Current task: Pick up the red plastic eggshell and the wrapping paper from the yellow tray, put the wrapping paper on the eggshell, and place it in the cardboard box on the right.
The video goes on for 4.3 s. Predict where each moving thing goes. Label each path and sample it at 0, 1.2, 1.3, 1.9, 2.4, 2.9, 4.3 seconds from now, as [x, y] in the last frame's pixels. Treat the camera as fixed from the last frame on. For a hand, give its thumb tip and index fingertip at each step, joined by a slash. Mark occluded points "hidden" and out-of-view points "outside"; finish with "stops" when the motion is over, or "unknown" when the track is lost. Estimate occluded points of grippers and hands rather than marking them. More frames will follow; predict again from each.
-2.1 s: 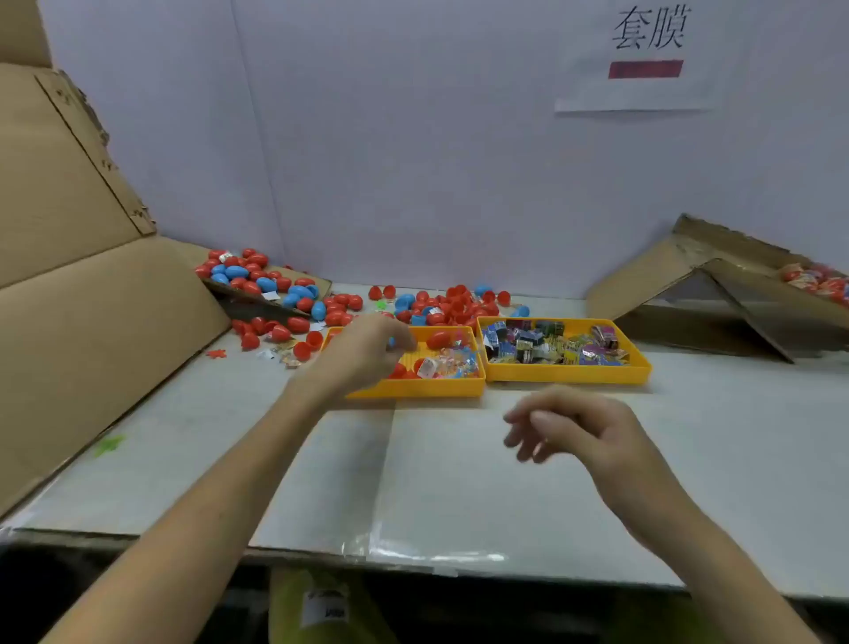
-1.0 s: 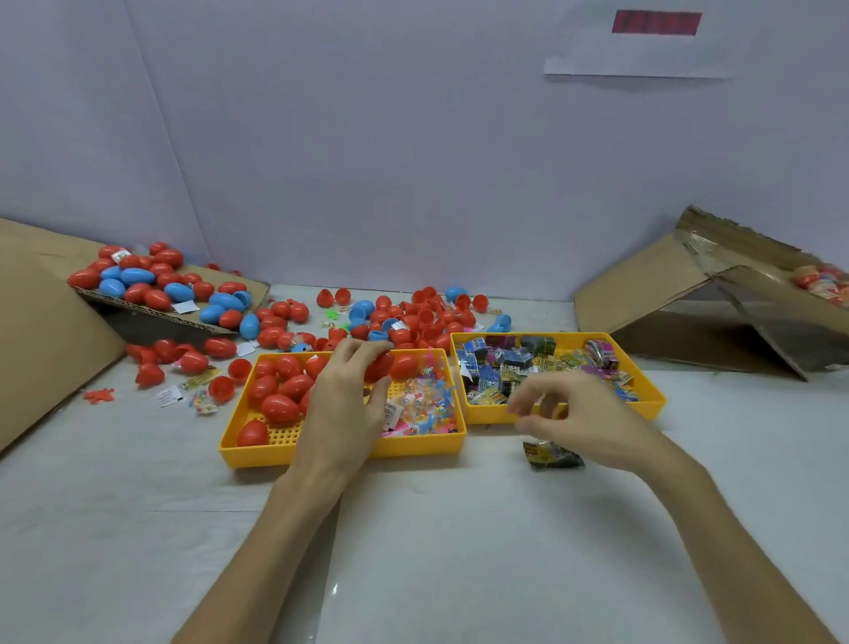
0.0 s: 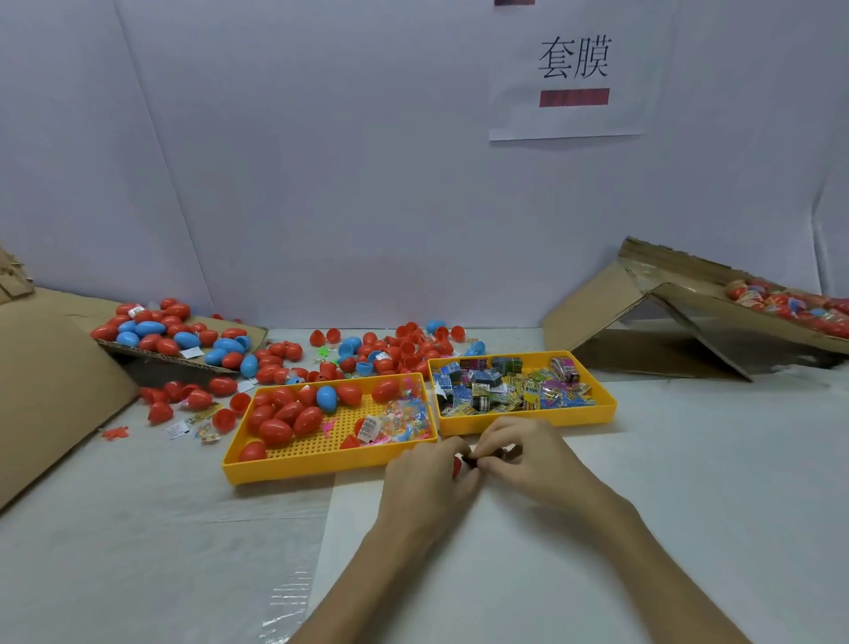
red plastic egg: [456, 466] [453, 468] [450, 466] [418, 440] [419, 440] [423, 441] [461, 432]
yellow printed wrapper sleeve: hidden [489, 423] [495, 419] [464, 423] [466, 424] [463, 427] [478, 422]
left hand: [484, 455]/[475, 440] [484, 459]/[470, 440] [488, 461]/[479, 436] [456, 422]/[461, 439] [460, 423]/[460, 442] [456, 430]/[462, 437] [459, 420]/[472, 411]
right hand: [479, 459]/[466, 459] [491, 410]/[490, 415] [503, 402]/[496, 404] [472, 421]/[472, 416] [473, 425]/[471, 429] [473, 428]/[471, 428] [485, 418]/[471, 413]

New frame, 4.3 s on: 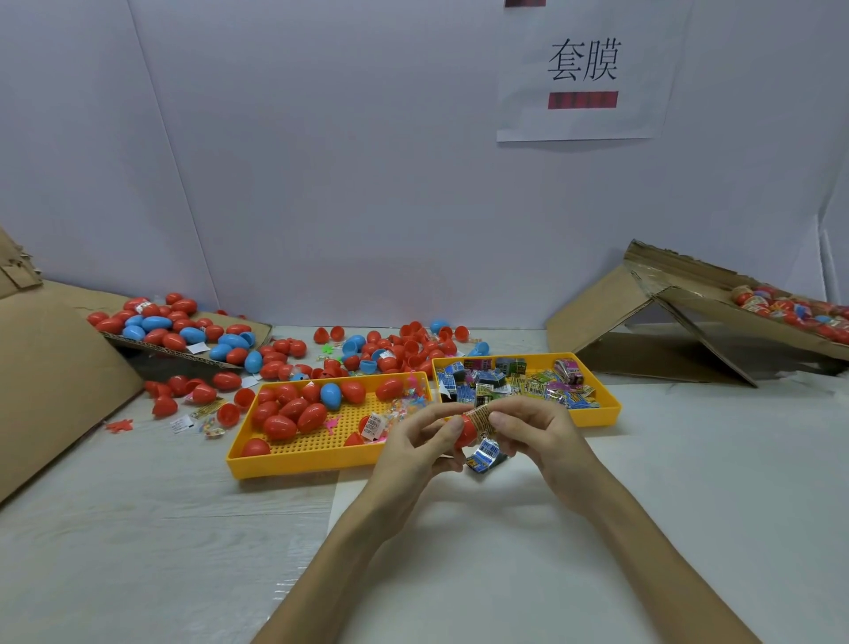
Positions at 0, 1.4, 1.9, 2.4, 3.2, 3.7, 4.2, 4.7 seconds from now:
red plastic egg: [466, 430] [457, 438] [461, 440] [457, 434] [451, 424] [455, 417] stops
yellow printed wrapper sleeve: [483, 421] [471, 422] [473, 421] [469, 424] [451, 407] [452, 400] stops
left hand: [464, 418]/[477, 409] [457, 415]/[462, 420] [464, 416]/[467, 423] [465, 419]/[465, 423] [441, 404]/[458, 410] [446, 403]/[469, 404] [450, 408]/[473, 407] [455, 408]/[479, 409]
right hand: [490, 417]/[476, 412] [476, 425]/[477, 408] [482, 423]/[482, 408] [478, 429]/[478, 414] [448, 441]/[457, 404] [463, 428]/[465, 397] stops

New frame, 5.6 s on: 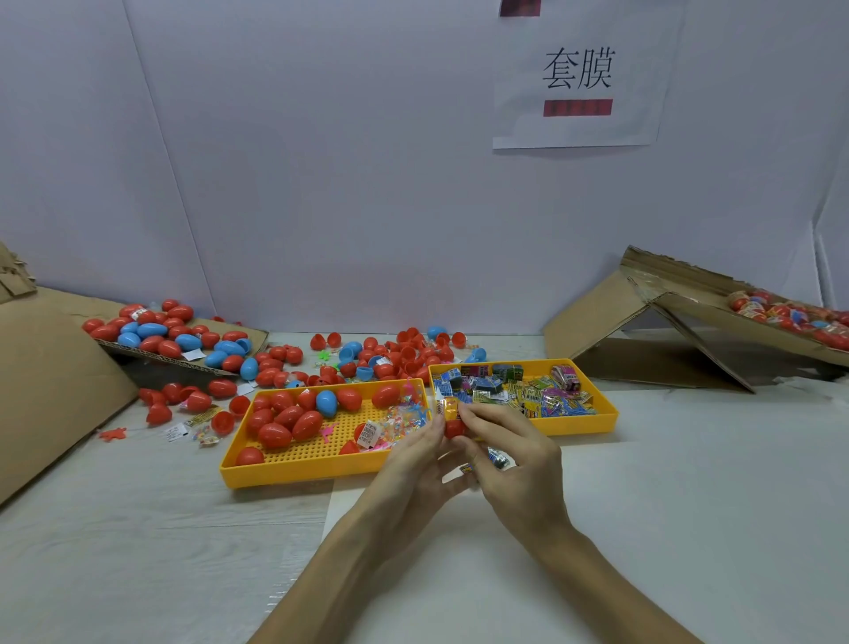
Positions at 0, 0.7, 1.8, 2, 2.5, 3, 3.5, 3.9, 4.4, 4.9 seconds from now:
red plastic egg: [454, 425] [451, 428] [460, 435] [460, 433] [451, 428] [492, 393] hidden hidden hidden hidden
yellow printed wrapper sleeve: [450, 410] [448, 417] [449, 424] [449, 424] [435, 426] [503, 393] hidden hidden hidden hidden
blue printed wrapper sleeve: [496, 458] [496, 458] [496, 458] [496, 458] [496, 458] [496, 458] [502, 448] [493, 449] [478, 459] [487, 461]
small stack of printed wrappers: [499, 461] [499, 461] [499, 461] [499, 461] [499, 461] [499, 461] [502, 453] [491, 458] [489, 461] [479, 470]
left hand: [447, 414]/[477, 416] [444, 415]/[458, 404] [469, 437]/[459, 405] [466, 436]/[458, 406] [463, 433]/[446, 410] [479, 465]/[484, 431] [478, 473]/[493, 466] [472, 477]/[492, 457] [480, 466]/[476, 416] [478, 472]/[476, 418]
right hand: [462, 436]/[463, 404] [453, 439]/[457, 400] [475, 424]/[472, 424] [478, 425]/[476, 427] [463, 440]/[459, 412] [500, 384]/[499, 373] [567, 365]/[544, 365] [500, 448]/[482, 435] [484, 474]/[470, 460] [489, 471]/[489, 469]

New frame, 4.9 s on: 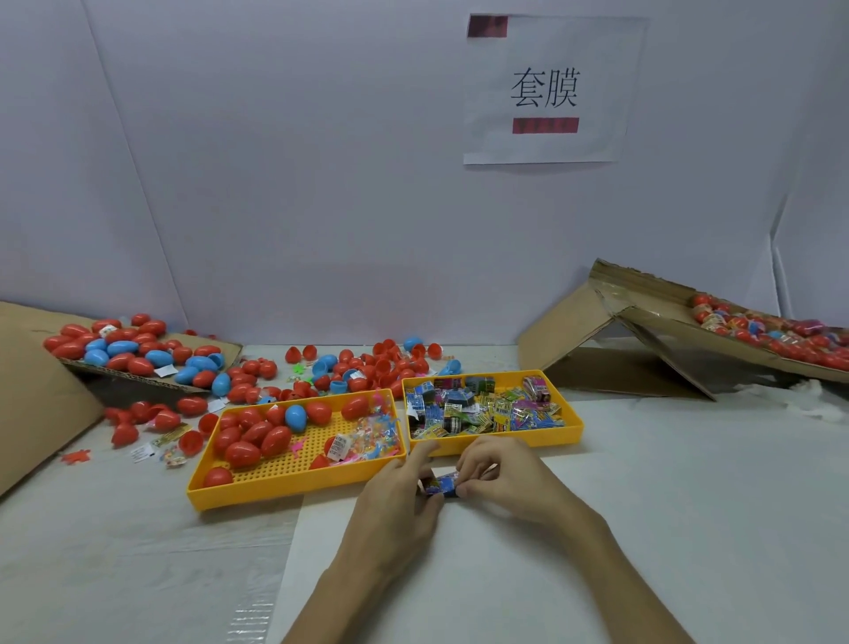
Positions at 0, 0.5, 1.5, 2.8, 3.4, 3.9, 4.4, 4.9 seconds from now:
red plastic egg: [275, 442] [275, 442] [275, 442] [275, 442] [303, 431] [330, 420] [382, 430] [393, 431]
blue printed wrapper sleeve: [443, 485] [463, 461] [428, 466] [424, 462] [429, 451] [430, 440] [413, 438] [419, 436]
left hand: [446, 488]/[443, 435] [446, 491]/[448, 453] [439, 459]/[438, 475] [425, 466]/[429, 460] [305, 438]/[296, 428] [341, 423]/[339, 389] [399, 443]/[388, 402] [394, 434]/[393, 406]
right hand: [456, 486]/[455, 485] [475, 457]/[473, 456] [437, 459]/[439, 460] [434, 458]/[423, 451] [446, 445]/[434, 437] [446, 441]/[436, 426] [438, 450]/[418, 424] [443, 446]/[425, 417]

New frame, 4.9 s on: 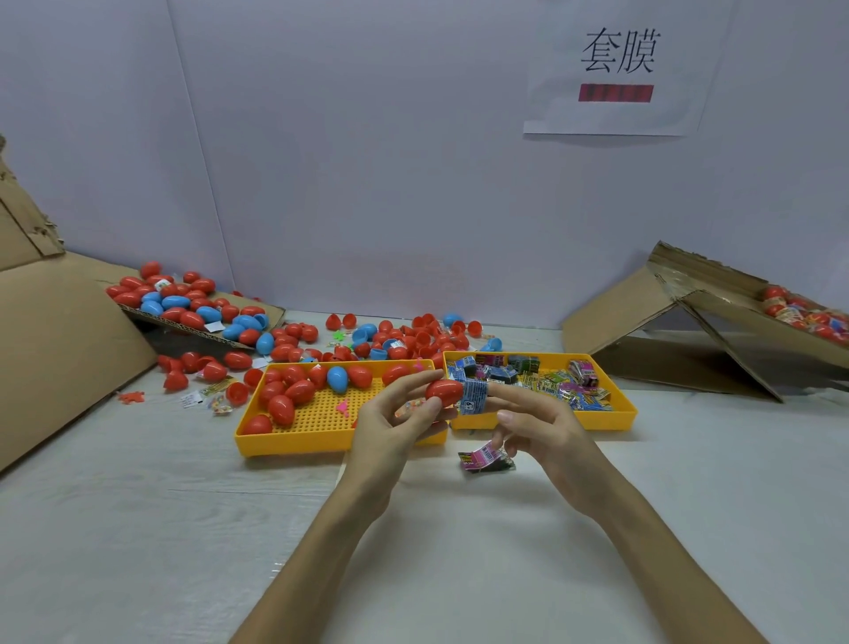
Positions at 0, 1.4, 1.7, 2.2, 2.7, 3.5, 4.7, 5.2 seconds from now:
red plastic egg: [444, 392] [453, 419] [451, 418] [452, 422] [451, 418] [444, 392] [464, 403] [461, 411]
blue printed wrapper sleeve: [474, 397] [476, 417] [475, 416] [475, 416] [473, 407] [443, 375] [465, 383] [469, 396]
left hand: [443, 396]/[442, 370] [473, 423]/[468, 399] [472, 422]/[464, 397] [475, 426]/[469, 403] [470, 419]/[463, 400] [433, 389]/[446, 374] [449, 400]/[460, 382] [455, 402]/[460, 387]
right hand: [493, 413]/[474, 384] [481, 419]/[477, 413] [480, 418]/[477, 416] [482, 423]/[477, 416] [471, 415]/[487, 405] [446, 431]/[463, 378] [463, 421]/[479, 390] [478, 404]/[481, 389]

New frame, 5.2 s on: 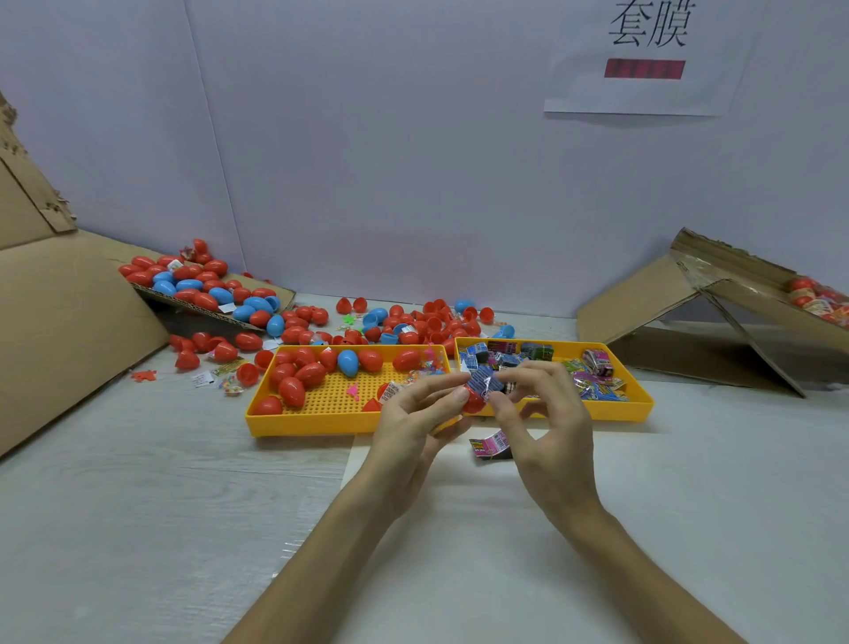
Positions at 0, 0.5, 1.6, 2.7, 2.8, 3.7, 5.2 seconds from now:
left hand: [469, 387]/[475, 372] [471, 387]/[471, 374] [477, 390]/[478, 375] [465, 383]/[473, 376] [462, 381]/[473, 373] [473, 385]/[484, 380] [471, 387]/[502, 395]
right hand: [493, 390]/[496, 375] [490, 388]/[491, 393] [495, 391]/[494, 386] [479, 411]/[490, 387] [479, 410]/[491, 383] [485, 408]/[489, 380] [478, 406]/[492, 369]

